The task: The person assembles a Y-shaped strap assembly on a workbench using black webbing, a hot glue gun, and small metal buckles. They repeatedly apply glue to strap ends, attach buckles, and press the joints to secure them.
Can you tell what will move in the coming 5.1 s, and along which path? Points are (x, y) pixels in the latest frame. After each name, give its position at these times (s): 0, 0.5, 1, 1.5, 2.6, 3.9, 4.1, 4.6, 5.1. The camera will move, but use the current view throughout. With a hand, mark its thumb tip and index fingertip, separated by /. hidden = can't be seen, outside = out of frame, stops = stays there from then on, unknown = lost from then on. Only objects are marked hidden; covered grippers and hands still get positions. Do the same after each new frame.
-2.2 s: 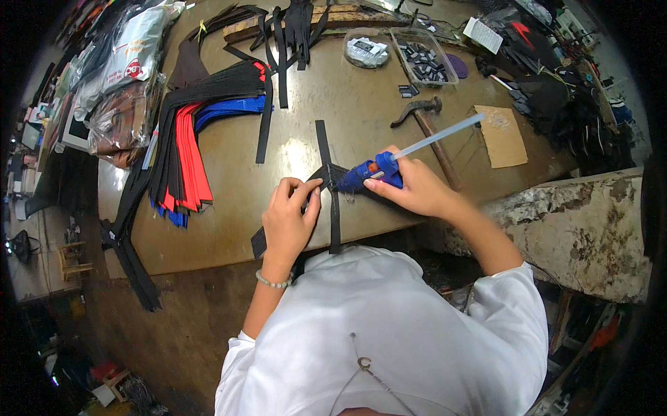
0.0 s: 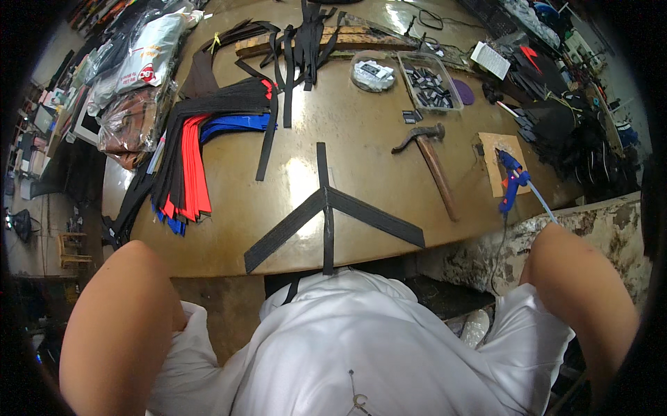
black Y-shaped strap assembly: (325, 197) (325, 197) (325, 197) (325, 197) (325, 197) (325, 197) (325, 197) (327, 202) (328, 213)
small stack of white labels: hidden hidden hidden (295, 229) (274, 222) (296, 240) (297, 237) hidden hidden
small white label: hidden hidden hidden hidden (327, 226) (330, 228) (329, 224) (325, 200) (328, 212)

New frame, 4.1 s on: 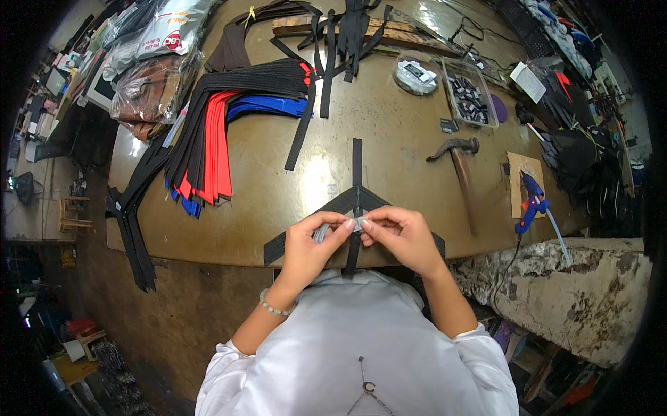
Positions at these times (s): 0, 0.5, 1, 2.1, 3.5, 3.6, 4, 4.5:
black Y-shaped strap assembly: (357, 194) (357, 201) (356, 213) (363, 206) (408, 207) (410, 187) (96, 181) (123, 201)
small stack of white labels: (322, 233) hidden hidden (336, 215) hidden hidden hidden hidden
small white label: (356, 224) (353, 198) (355, 210) hidden hidden hidden (100, 188) hidden
left hand: (350, 224)/(347, 221) (348, 200)/(340, 195) (347, 215)/(341, 203) (357, 220)/(357, 204) (399, 222)/(392, 203) (396, 198)/(391, 185) (101, 188)/(99, 185) (315, 152)/(300, 147)
right hand: (365, 223)/(359, 221) (355, 197)/(365, 197) (361, 267)/(346, 249) (373, 178)/(368, 170) (465, 182)/(474, 186) (468, 183)/(475, 187) (460, 184)/(473, 188) (455, 187)/(470, 178)

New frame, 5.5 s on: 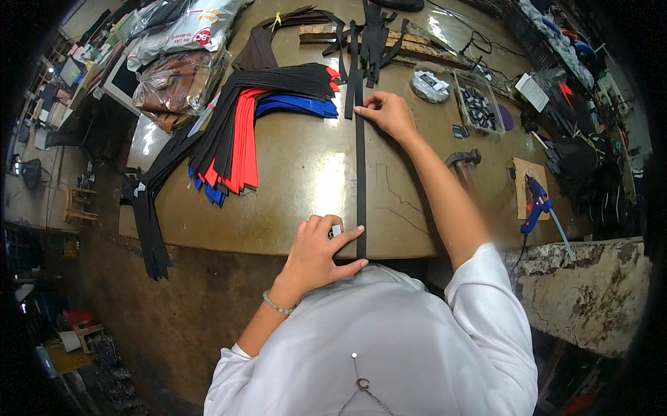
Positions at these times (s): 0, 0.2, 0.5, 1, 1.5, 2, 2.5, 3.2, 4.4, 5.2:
blue hot glue gun: (539, 199) (539, 199) (539, 198) (418, 178) (403, 169) (523, 152) (539, 191) (539, 191) (539, 191) (431, 170)
black V-shaped webbing piece: hidden hidden hidden hidden hidden hidden (233, 81) (294, 49) (358, 179) (362, 182)
left hand: (361, 258)/(362, 230) (360, 261)/(361, 226) (359, 260)/(361, 224) (360, 260)/(361, 223) (359, 259)/(361, 223) (344, 228)/(332, 179) (233, 90)/(219, 87) (278, 70)/(267, 59) (348, 184)/(349, 173) (350, 190)/(348, 181)
right hand: (356, 108)/(368, 106) (385, 111)/(394, 104) (536, 201)/(543, 211) (419, 193)/(432, 173) (399, 180)/(410, 161) (512, 160)/(522, 154) (527, 215)/(525, 229) (460, 119)/(482, 83) (366, 181)/(364, 172) (436, 184)/(450, 161)

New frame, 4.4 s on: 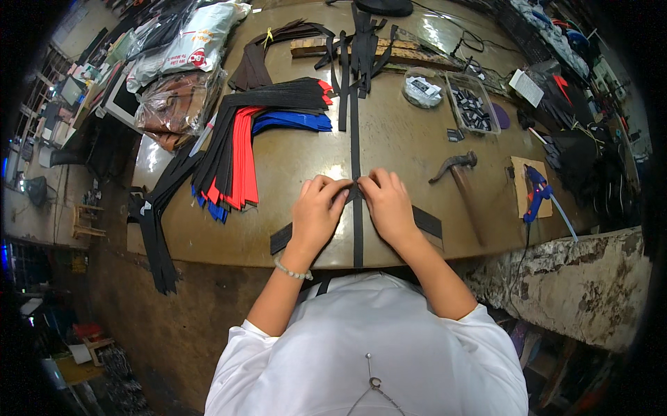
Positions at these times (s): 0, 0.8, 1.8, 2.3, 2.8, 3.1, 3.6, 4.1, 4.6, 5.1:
blue hot glue gun: (538, 187) (425, 177) (531, 185) (532, 192) stops
black V-shaped webbing piece: (355, 189) (359, 193) (360, 196) (361, 199) stops
small stack of white labels: hidden hidden hidden hidden hidden (320, 248) (328, 230) (334, 215) (339, 214) (340, 215)
small black logo tag: hidden hidden hidden (456, 135) (465, 140) (434, 168) (356, 235) (353, 200) (356, 201) hidden
left hand: (345, 195)/(346, 184) (348, 201)/(345, 192) (347, 208)/(345, 194) (341, 225)/(343, 212) (338, 225)/(340, 214) (339, 232)/(340, 222) (349, 231)/(352, 229) (348, 204)/(345, 195) (353, 206)/(352, 197) (355, 206)/(354, 197)
right hand: (363, 191)/(361, 182) (432, 190)/(446, 166) (527, 181)/(531, 191) (461, 136)/(463, 137) (463, 136)/(465, 137) (389, 210)/(395, 201) (369, 252)/(361, 240) (394, 226)/(386, 219) (367, 277)/(356, 256) (366, 194)/(364, 190)

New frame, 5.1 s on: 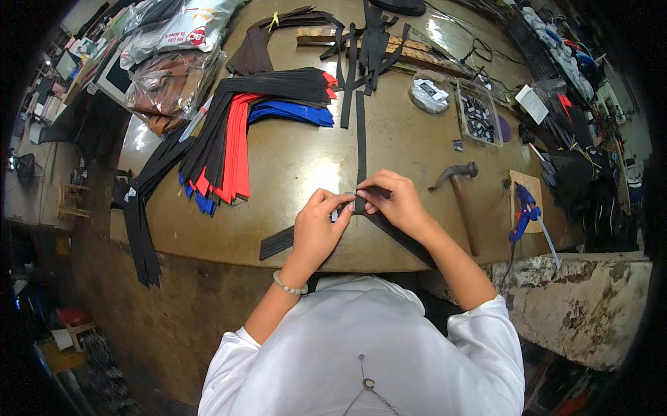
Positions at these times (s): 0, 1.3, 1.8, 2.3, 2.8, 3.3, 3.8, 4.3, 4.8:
wooden-handled hammer: (462, 198) (462, 198) (385, 220) (429, 201) (465, 192) stops
long narrow black strap: (362, 166) (363, 173) (369, 174) (368, 177) (406, 177) (403, 201) (370, 217) stops
black V-shaped webbing piece: (361, 204) (359, 204) (356, 205) (361, 203) (378, 198) (368, 221) (360, 215) (364, 216) (372, 221)
small stack of white labels: (335, 215) hidden hidden hidden (352, 249) (346, 232) (341, 217) hidden hidden
left hand: (351, 208)/(351, 198) (341, 211)/(344, 199) (334, 219)/(336, 209) (343, 220)/(336, 207) (370, 234)/(367, 223) (357, 218)/(351, 215) (348, 214)/(349, 205) (349, 220)/(359, 207) outside
right hand: (364, 196)/(361, 191) (402, 206)/(403, 188) (389, 226)/(403, 223) (431, 214)/(439, 208) (369, 204)/(363, 204) (379, 207)/(369, 179) (367, 223)/(361, 211) (378, 266)/(375, 257) (522, 201)/(525, 205)

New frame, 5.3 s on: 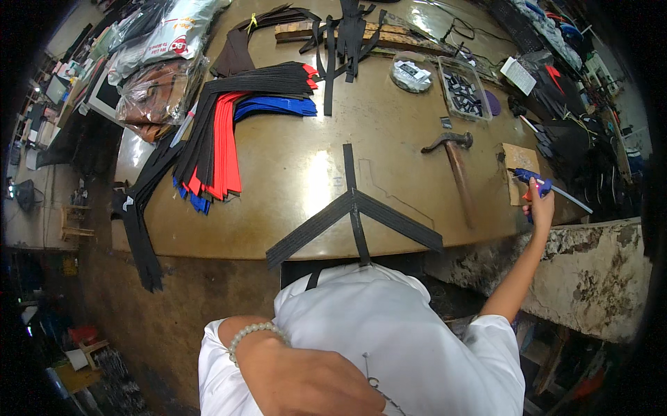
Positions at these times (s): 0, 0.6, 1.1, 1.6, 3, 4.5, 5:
blue hot glue gun: (534, 183) (442, 188) (393, 176) (400, 221) (535, 183) stops
small stack of white labels: hidden (312, 238) (327, 232) (326, 229) (350, 223) (336, 199) (338, 224)
small white label: hidden hidden hidden hidden (360, 231) (362, 202) (361, 201)
left hand: outside (331, 231)/(336, 226) (335, 219)/(337, 213) (334, 217)/(337, 210) (347, 229)/(354, 226) (354, 201)/(342, 198) (346, 226)/(346, 216)
right hand: (532, 177)/(538, 187) (449, 195)/(461, 174) (392, 191)/(404, 166) (406, 226)/(413, 202) (364, 223)/(358, 214) (365, 205)/(375, 213) (365, 205)/(375, 212)

